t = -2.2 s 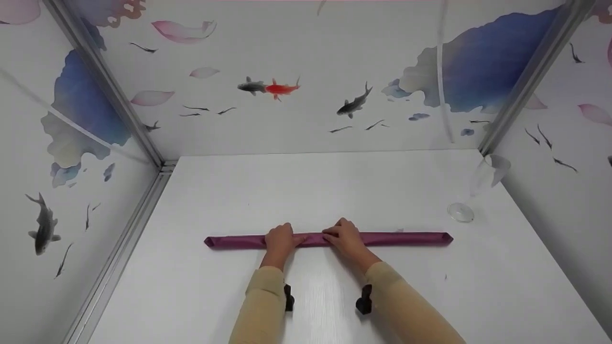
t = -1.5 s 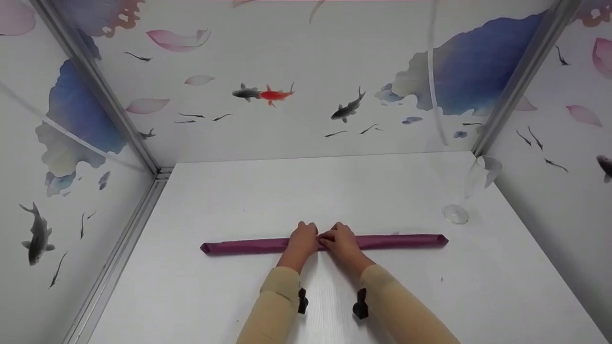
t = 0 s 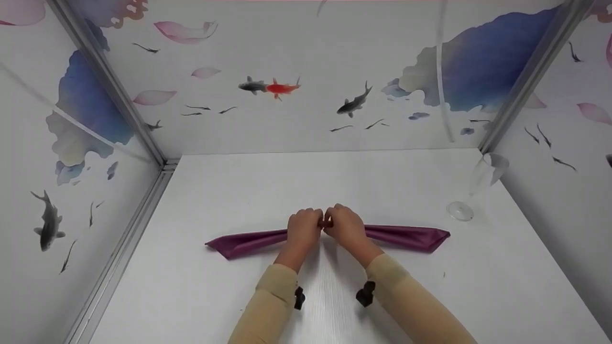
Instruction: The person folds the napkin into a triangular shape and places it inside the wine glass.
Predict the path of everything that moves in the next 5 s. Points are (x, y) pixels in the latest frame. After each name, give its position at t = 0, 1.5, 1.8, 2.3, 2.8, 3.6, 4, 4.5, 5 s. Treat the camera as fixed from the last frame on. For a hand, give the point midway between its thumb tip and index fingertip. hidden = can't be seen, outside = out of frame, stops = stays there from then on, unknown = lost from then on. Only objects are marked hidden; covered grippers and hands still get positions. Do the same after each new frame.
purple cloth napkin: (325, 228) (324, 178) (325, 172) (327, 173) (336, 182) (336, 190) (333, 195) stops
left hand: (325, 224) (323, 177) (322, 171) (332, 167) (338, 159) (347, 173) (347, 169) (342, 166) (335, 164)
right hand: (332, 227) (333, 185) (334, 182) (331, 183) (341, 174) (340, 182) (339, 183) (333, 202) (335, 219)

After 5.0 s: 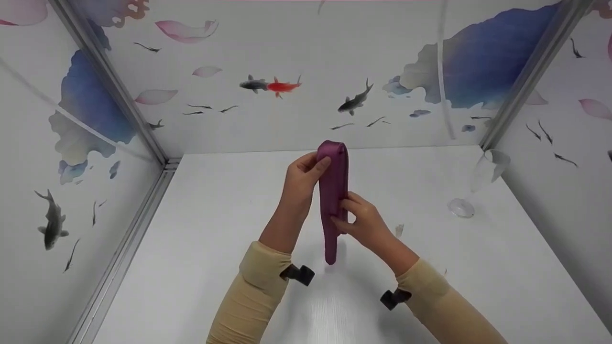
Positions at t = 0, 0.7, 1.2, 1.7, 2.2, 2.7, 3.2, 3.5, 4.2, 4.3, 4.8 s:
purple cloth napkin: (333, 189) (331, 194) (325, 190) (323, 190) (319, 191) (321, 188) (326, 185) (323, 186) (319, 190) (317, 189) (310, 187)
clear wine glass: (482, 180) (482, 180) (482, 180) (482, 180) (481, 176) (479, 177) (473, 182) (457, 187) (412, 195) (401, 196) (366, 201)
left hand: (337, 161) (337, 161) (328, 161) (322, 164) (319, 165) (320, 162) (323, 161) (322, 162) (319, 165) (317, 165) (311, 167)
right hand: (338, 216) (360, 226) (425, 195) (484, 172) (488, 166) (486, 172) (478, 177) (462, 182) (418, 189) (408, 189) (374, 189)

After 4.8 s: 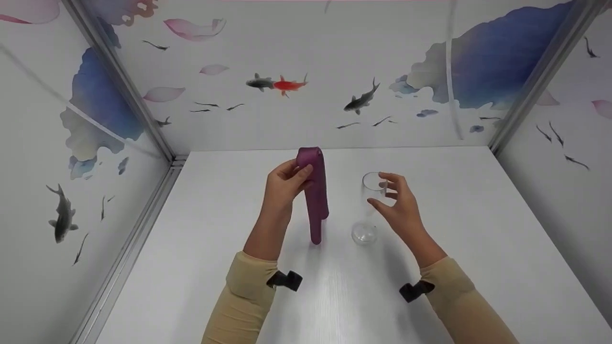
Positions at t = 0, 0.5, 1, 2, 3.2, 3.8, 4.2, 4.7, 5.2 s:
purple cloth napkin: (315, 186) (311, 184) (314, 180) (331, 171) (367, 151) (374, 150) (374, 145) (369, 144) (369, 152)
clear wine glass: (370, 201) (351, 203) (350, 203) (344, 213) (350, 207) stops
left hand: (316, 166) (313, 167) (312, 163) (329, 164) (347, 172) (357, 172) (360, 177) (356, 171) (356, 176)
right hand: (379, 189) (359, 191) (358, 189) (336, 177) (355, 162) (365, 163) (370, 160) (368, 159) (363, 170)

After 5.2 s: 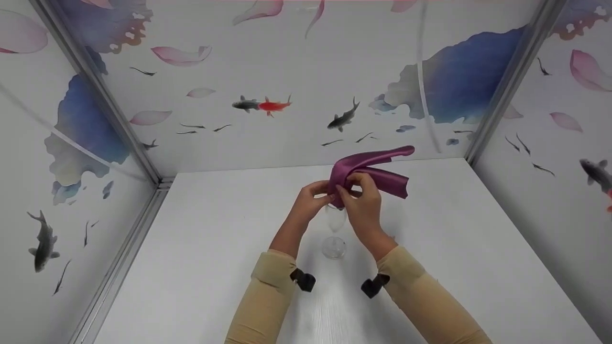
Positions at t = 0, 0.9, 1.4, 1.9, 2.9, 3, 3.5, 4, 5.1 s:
purple cloth napkin: (352, 166) (342, 177) (342, 174) (346, 171) (344, 182) (344, 182) (340, 169) (340, 173) (327, 187)

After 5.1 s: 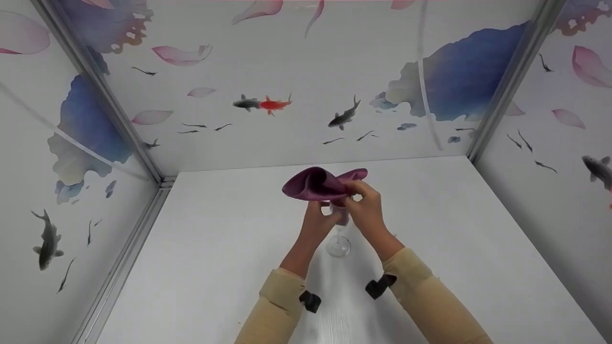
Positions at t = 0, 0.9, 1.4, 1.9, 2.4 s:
purple cloth napkin: (327, 185) (325, 200) (324, 199) (323, 195) (322, 190)
clear wine glass: (340, 219) (341, 222) (337, 218) (333, 214) (329, 211)
left hand: (342, 200) (350, 213) unknown

